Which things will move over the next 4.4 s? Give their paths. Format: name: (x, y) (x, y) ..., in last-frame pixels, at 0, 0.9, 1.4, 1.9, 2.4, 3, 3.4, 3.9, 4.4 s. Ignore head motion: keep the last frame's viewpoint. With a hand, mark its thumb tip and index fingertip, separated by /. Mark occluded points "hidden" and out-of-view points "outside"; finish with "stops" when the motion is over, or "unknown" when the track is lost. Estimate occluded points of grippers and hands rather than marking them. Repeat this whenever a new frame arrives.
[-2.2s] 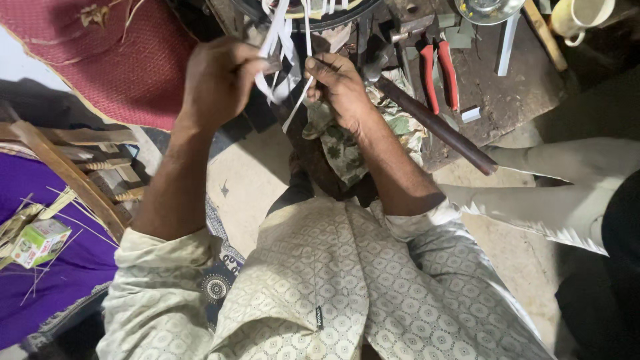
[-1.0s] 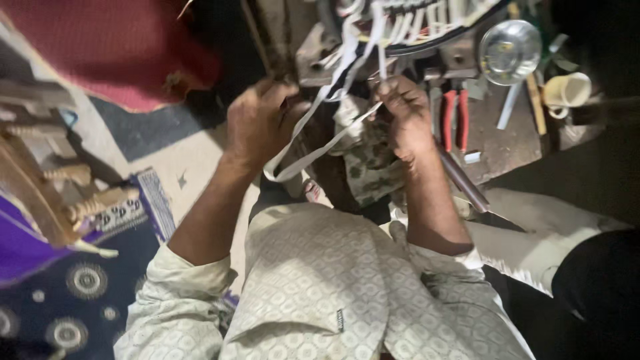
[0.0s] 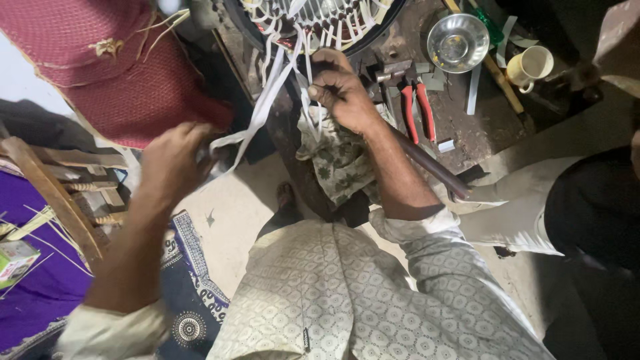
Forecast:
white cloth binding tape: (268, 98) (278, 102) (291, 120) (290, 87) (285, 93) (290, 111) (281, 84) (281, 75) (279, 86)
left hand: (219, 161)/(212, 140) (239, 172)/(230, 153) (308, 68)/(301, 60) (290, 109)/(286, 116) (282, 131)/(279, 137) (294, 98)/(296, 100) (292, 114)/(289, 125) (316, 109)/(311, 112) (303, 128)/(296, 127)
right hand: (307, 91)/(312, 95) (312, 97)/(314, 93) (313, 99)/(312, 86) (302, 80)/(308, 79) (309, 70)/(314, 68) (313, 74)/(312, 75) (304, 66)/(308, 63) (309, 55)/(305, 26) (332, 84)/(338, 58)

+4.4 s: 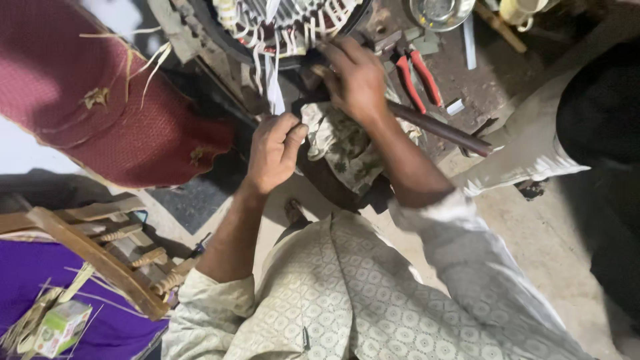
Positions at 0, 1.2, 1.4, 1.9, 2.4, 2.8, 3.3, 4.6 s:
white cloth binding tape: (274, 92) (289, 109) (290, 107) (288, 107) (279, 100) (281, 120) (282, 23) (292, 64)
ball-peen hammer with dark handle: (410, 116) (416, 45) (398, 75) (406, 132) (401, 138) (394, 136) stops
stained patterned rag: (350, 145) (309, 56) (314, 91) (342, 129) (347, 129) stops
left hand: (307, 126)/(301, 128) (303, 167)/(295, 166) (297, 166)/(289, 164) (297, 161)/(293, 159) (322, 161)/(312, 159) (272, 106)/(265, 104) (290, 83)/(288, 81) (300, 84)/(297, 84)
right hand: (323, 75)/(324, 47) (372, 44)/(365, 16) (364, 54)/(364, 30) (381, 119)/(386, 111) (333, 118)/(330, 114) (290, 116)/(297, 123) (309, 31)/(292, 18) (310, 27)/(314, 14)

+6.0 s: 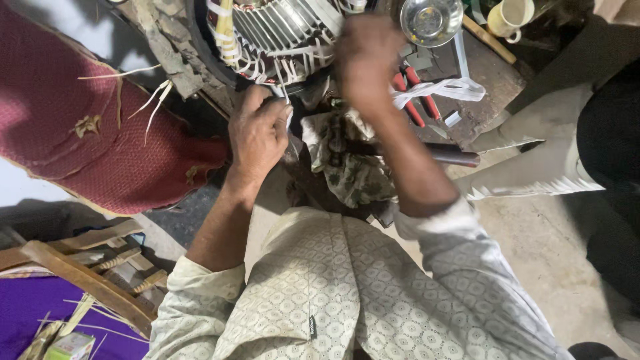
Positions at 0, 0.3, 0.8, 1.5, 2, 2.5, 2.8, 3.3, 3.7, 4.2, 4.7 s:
white cloth binding tape: (405, 94) (374, 60) (390, 99) (344, 156) (344, 154) (329, 139) (338, 111) (299, 137) (317, 137) (320, 145) (318, 147)
ball-peen hammer with dark handle: (390, 150) (390, 150) (390, 150) (390, 150) (390, 150) (390, 150) (401, 145) (403, 158) (363, 72) (368, 67) (368, 44)
stained patterned rag: (350, 160) (350, 160) (350, 160) (350, 160) (350, 160) (350, 160) (350, 160) (352, 178) (347, 133) (345, 121) (346, 108)
left hand: (288, 110)/(284, 106) (288, 117)/(281, 117) (280, 109)/(275, 95) (320, 148)/(326, 148) (328, 154)/(338, 143) (296, 137)/(303, 133) (286, 129)/(292, 124) (288, 143)/(292, 135) (306, 160)/(310, 155) (307, 168)/(312, 163) (307, 168)/(310, 161)
right hand: (353, 40)/(354, 33) (399, 54)/(392, 51) (447, 106)/(436, 119) (283, 92)/(281, 58) (274, 80)/(273, 47) (372, 167)/(378, 160) (366, 152)/(361, 136) (377, 147)/(367, 130) (336, 49)/(335, 28) (344, 46)/(338, 33) (346, 50)/(339, 29)

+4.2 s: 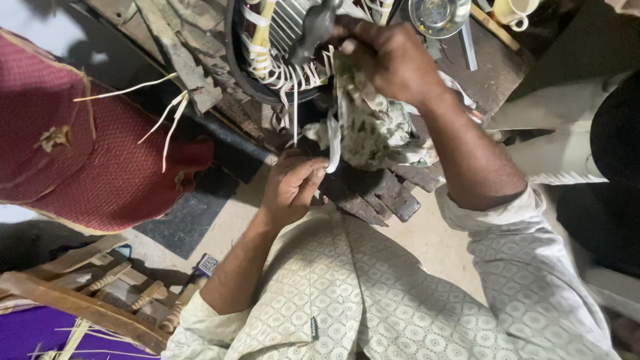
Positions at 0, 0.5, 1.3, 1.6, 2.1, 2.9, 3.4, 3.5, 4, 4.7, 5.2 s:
white cloth binding tape: (334, 145) (333, 147) (332, 143) (325, 146) (317, 134) (295, 108) (289, 106) (292, 106) (292, 131) (302, 132) (306, 136)
ball-peen hammer with dark handle: (390, 65) (395, 41) (391, 82) (392, 115) (423, 173) (411, 176) stops
stained patterned rag: (375, 125) (376, 113) (370, 128) (362, 131) (370, 125) (376, 133) stops
left hand: (323, 170)/(327, 164) (323, 170)/(327, 163) (321, 158)/(322, 151) (313, 151)/(314, 144) (299, 140)/(301, 131) (319, 189)/(326, 179) (266, 111)/(257, 110) (270, 115)/(261, 117) (283, 125)/(288, 103) (288, 104)/(285, 108) (290, 109)/(285, 107)
right hand: (354, 39)/(345, 25) (357, 44)/(349, 22) (337, 75)/(340, 38) (345, 102)/(345, 68) (383, 174)/(378, 147) (289, 108)/(285, 110) (303, 135)/(306, 135) (307, 137)/(307, 134) (301, 162)/(302, 154) (304, 106)/(297, 106) (285, 78)/(270, 77)

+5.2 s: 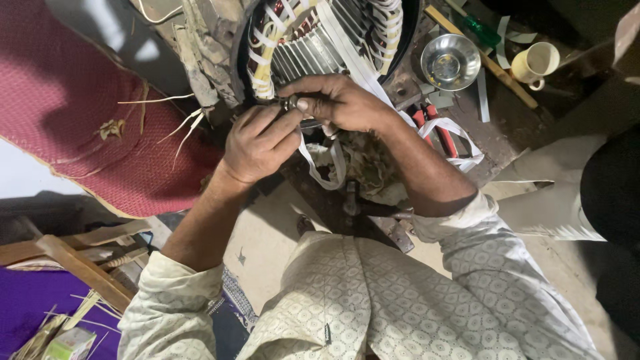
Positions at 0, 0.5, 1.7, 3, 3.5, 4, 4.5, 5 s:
white cloth binding tape: (310, 160) (297, 128) (314, 159) (296, 133) (298, 122) (308, 134) (306, 109) (299, 111)
left hand: (297, 134)/(293, 131) (292, 153)/(286, 151) (307, 159)/(302, 157) (296, 142)/(299, 139) (296, 123)/(285, 96) (295, 135)/(294, 132) (281, 152)/(275, 152) (311, 144)/(306, 144)
right hand: (299, 106)/(287, 103) (312, 86)/(317, 86) (302, 57)/(304, 68) (309, 133)/(300, 124) (307, 118)/(309, 108) (318, 130)/(316, 120) (353, 85)/(360, 92) (315, 34)/(311, 53)

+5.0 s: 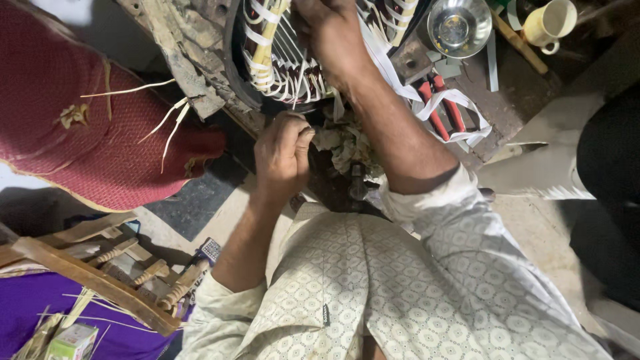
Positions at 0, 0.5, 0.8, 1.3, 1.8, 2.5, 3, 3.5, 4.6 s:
white cloth binding tape: (298, 92) (293, 83) (310, 108) (336, 127) stops
large scissors with brass handles: hidden hidden hidden hidden hidden hidden outside hidden (242, 175)
left hand: (311, 126)/(306, 127) (300, 119)/(298, 119) (283, 109)/(285, 115) (259, 141)/(246, 133) (251, 215)/(251, 216) (246, 157)/(245, 160) outside outside (257, 172)/(260, 171)
right hand: outside/(302, 18) outside (340, 122)/(345, 123) (408, 192)/(413, 184) (388, 172)/(389, 164) (392, 183)/(393, 178) (375, 230)/(378, 226) (360, 241)/(364, 239) (313, 205)/(308, 194)

